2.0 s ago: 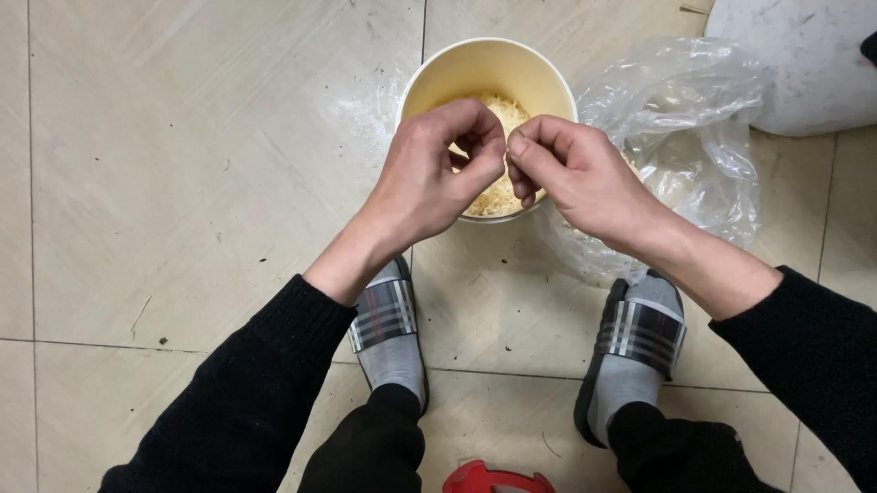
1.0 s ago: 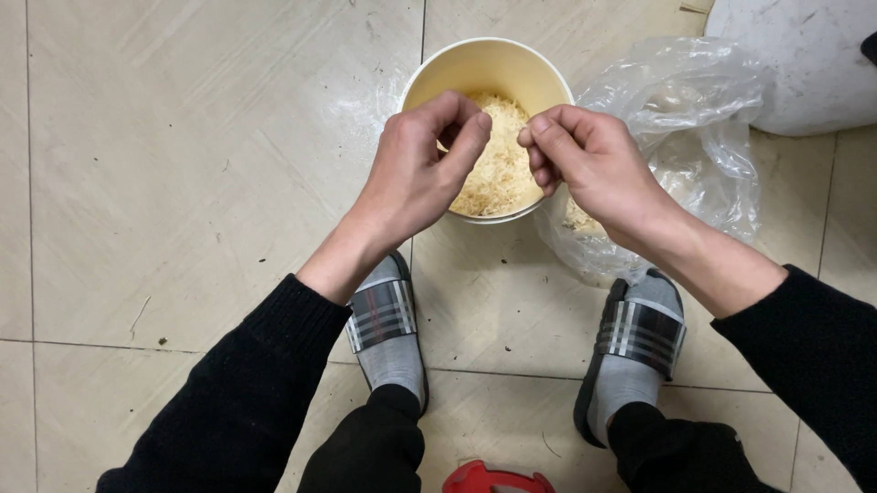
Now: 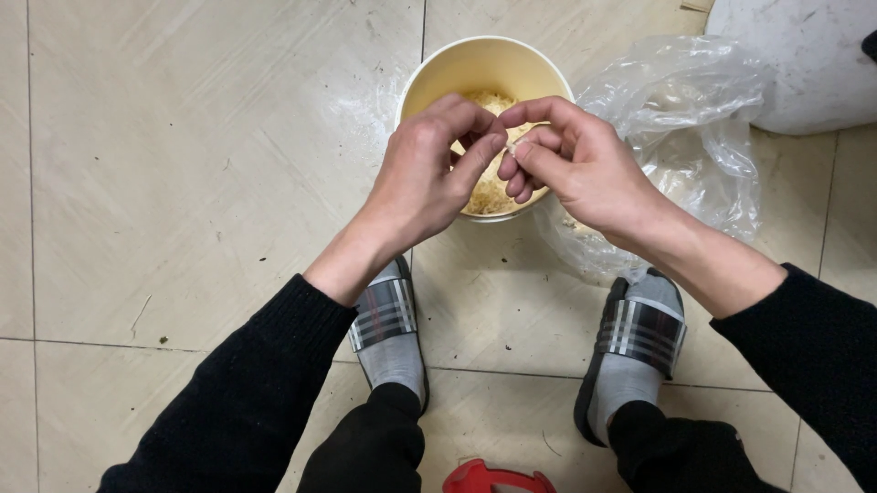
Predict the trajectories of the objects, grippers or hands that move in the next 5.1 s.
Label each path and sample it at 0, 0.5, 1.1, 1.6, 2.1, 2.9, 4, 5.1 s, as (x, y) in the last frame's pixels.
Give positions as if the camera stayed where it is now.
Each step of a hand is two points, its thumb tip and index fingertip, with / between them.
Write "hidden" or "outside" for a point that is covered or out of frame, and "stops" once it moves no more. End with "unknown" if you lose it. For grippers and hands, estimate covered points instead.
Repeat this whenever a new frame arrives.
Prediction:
left hand: (499, 135)/(496, 144) (493, 129)/(496, 139) (497, 138)/(494, 154) (490, 123)/(482, 142) (482, 121)/(481, 141) (480, 127)/(480, 143) (493, 130)/(496, 140) (500, 148)/(498, 159)
right hand: (515, 146)/(497, 126) (522, 139)/(502, 141) (514, 145)/(498, 117) (526, 140)/(510, 123) (527, 137)/(505, 127) (530, 134)/(512, 131) (519, 137)/(510, 144) (511, 143)/(509, 146)

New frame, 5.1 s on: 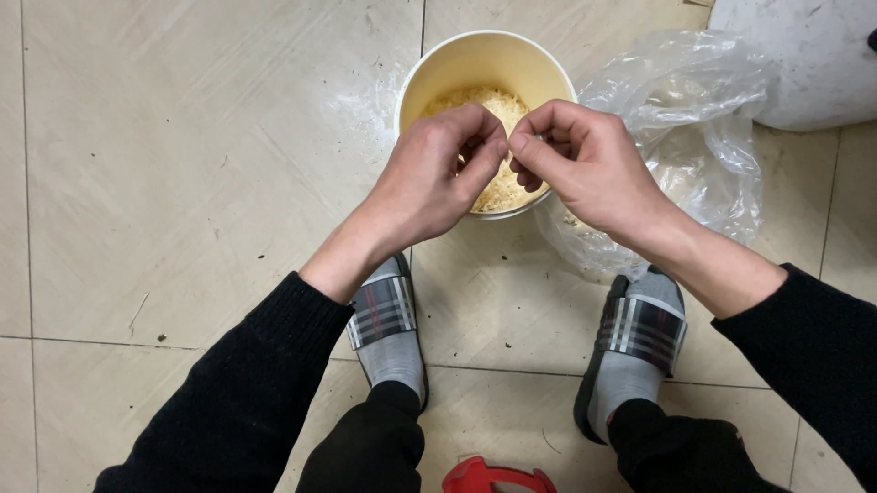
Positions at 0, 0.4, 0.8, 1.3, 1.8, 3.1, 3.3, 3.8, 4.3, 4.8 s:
small pale piece of shredded meat: (508, 141) (532, 128) (511, 135) (522, 149) (510, 141) (509, 139) (504, 149) (509, 137) (516, 137) (515, 125)
left hand: (502, 145)/(499, 156) (485, 121)/(479, 137) (516, 141)/(504, 155) (505, 137)/(508, 135) (504, 140)/(494, 153) (503, 137)/(493, 155) (493, 139)/(489, 152) (500, 140)/(498, 146) (479, 136)/(480, 141) (471, 127)/(482, 125)
right hand: (512, 140)/(510, 143) (536, 113)/(535, 135) (522, 124)/(507, 143) (528, 142)/(504, 113) (513, 142)/(509, 147) (509, 142)/(510, 148) (507, 145)/(508, 154) (514, 138)/(512, 144) (520, 132)/(519, 143) (551, 117)/(518, 86)

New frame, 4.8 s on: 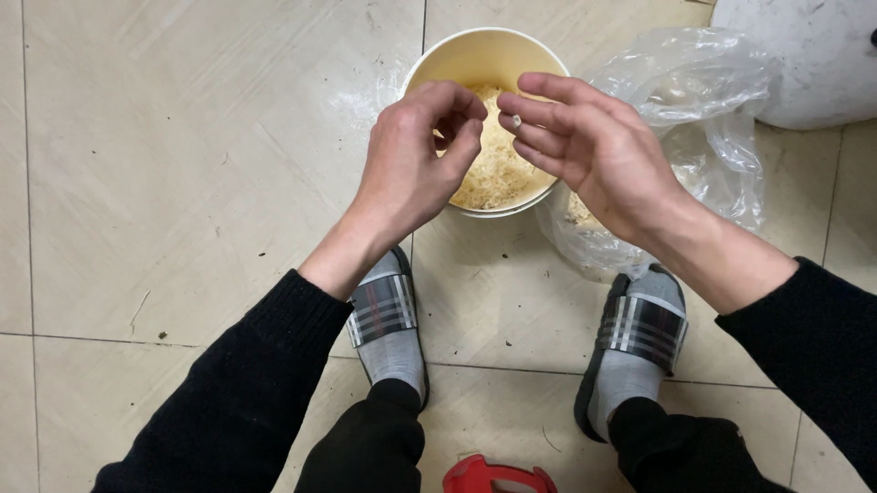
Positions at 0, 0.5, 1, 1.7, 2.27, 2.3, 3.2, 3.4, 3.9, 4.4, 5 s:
small pale piece of shredded meat: (515, 122) (496, 133) (509, 140) (509, 136) (513, 132) (513, 132) (512, 135) (511, 138) (531, 125) hidden hidden
left hand: (472, 124)/(483, 122) (486, 135)/(480, 142) (509, 147)/(492, 157) (496, 129)/(488, 143) (504, 134)/(507, 148) (506, 135)/(510, 150) (504, 134)/(505, 149) (508, 141)/(499, 155) (474, 113)/(471, 123) (469, 115)/(479, 123) (509, 156)/(504, 171)
right hand: (551, 114)/(518, 83) (546, 112)/(502, 87) (512, 138)/(510, 143) (511, 136)/(502, 147) (515, 132)/(512, 139) (514, 132)/(511, 140) (512, 130)/(512, 145) (512, 139)/(512, 150) (535, 122)/(532, 139) (526, 123)/(516, 122) (638, 81)/(633, 95)

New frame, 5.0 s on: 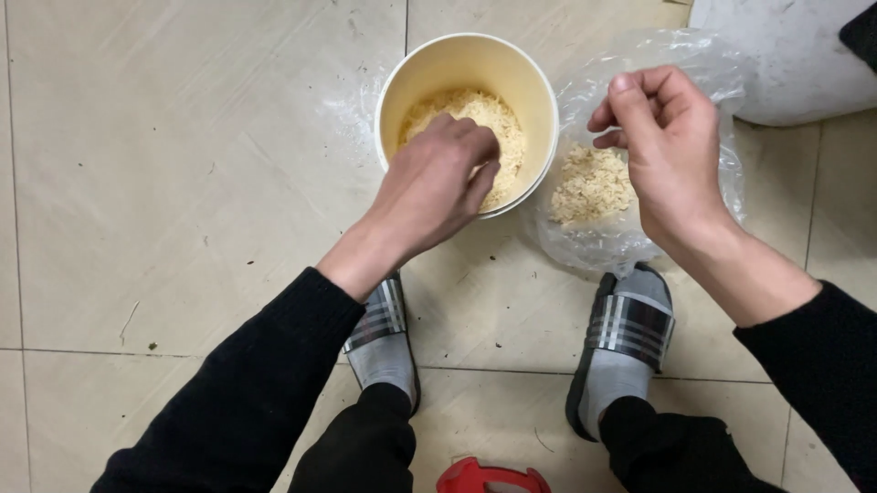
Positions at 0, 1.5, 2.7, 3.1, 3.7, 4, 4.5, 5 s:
left hand: (493, 159)/(489, 174) (491, 118)/(480, 51) (495, 166)/(499, 138) (504, 165)/(506, 133) (506, 152)/(511, 119) (566, 175)/(583, 148) (526, 271)/(552, 247) (500, 282)/(531, 256)

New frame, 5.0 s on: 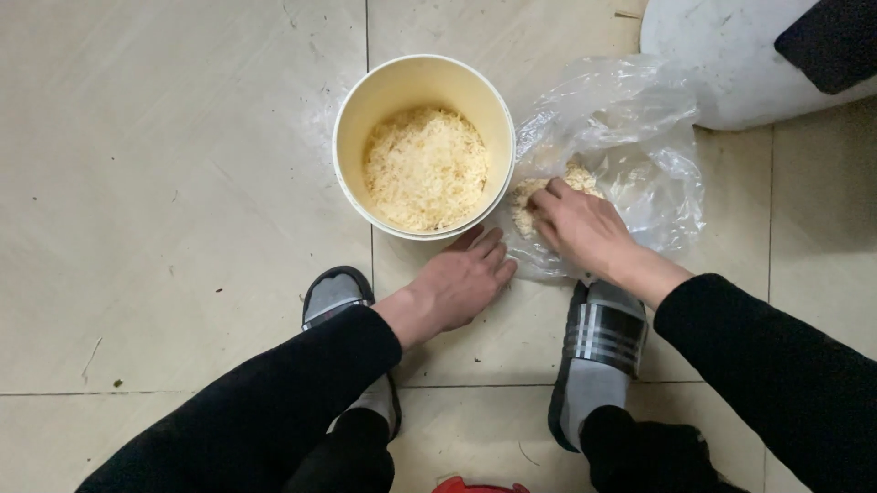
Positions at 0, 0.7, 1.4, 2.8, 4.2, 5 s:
pale clump of shredded meat: hidden (561, 200) (562, 141) (433, 125) (442, 134) (487, 91)
left hand: (475, 293)/(504, 266) (478, 290)/(491, 270) (514, 191)/(531, 174) (415, 121)/(426, 127) (436, 140)/(437, 140) (390, 202)/(391, 205)
right hand: (537, 226)/(536, 213) (568, 206)/(572, 193) (582, 133)/(548, 112) (447, 122)/(438, 121) (445, 124)/(444, 128) (489, 74)/(483, 87)

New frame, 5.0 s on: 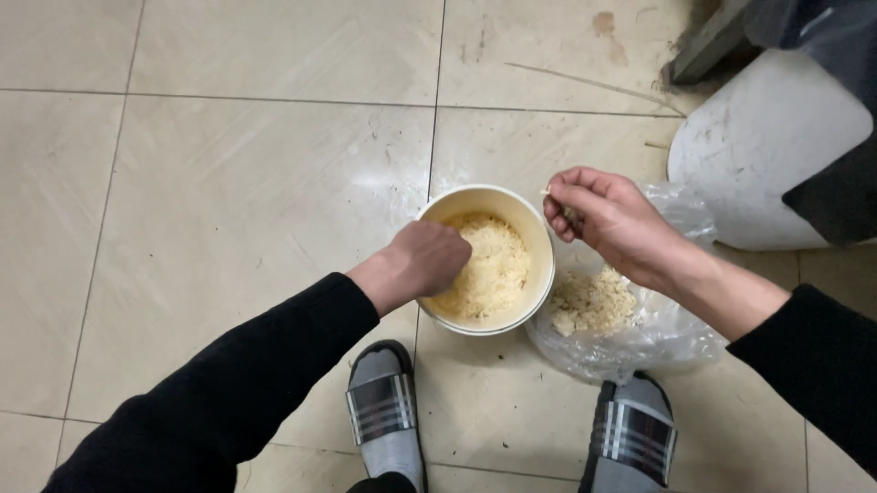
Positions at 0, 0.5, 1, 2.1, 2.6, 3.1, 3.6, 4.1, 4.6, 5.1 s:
pale clump of shredded meat: (551, 196) (543, 206) (529, 203) (529, 183) (520, 193) (633, 167) (544, 190) (524, 208) (528, 209) (558, 184)
left hand: (448, 264)/(447, 266) (454, 289)/(456, 269) (457, 298)/(468, 278) (474, 176)/(478, 174) (515, 209)/(517, 207) (464, 178)/(474, 167) (504, 192)/(512, 187) (519, 213)/(522, 209) (523, 215)/(525, 216) (500, 198)/(508, 203)
right hand: (554, 185)/(547, 191) (542, 199)/(541, 208) (527, 197)/(530, 205) (533, 178)/(523, 185) (525, 185)/(516, 185) (640, 151)/(636, 157) (553, 186)/(540, 185) (531, 202)/(522, 205) (534, 202)/(525, 209) (568, 179)/(558, 187)

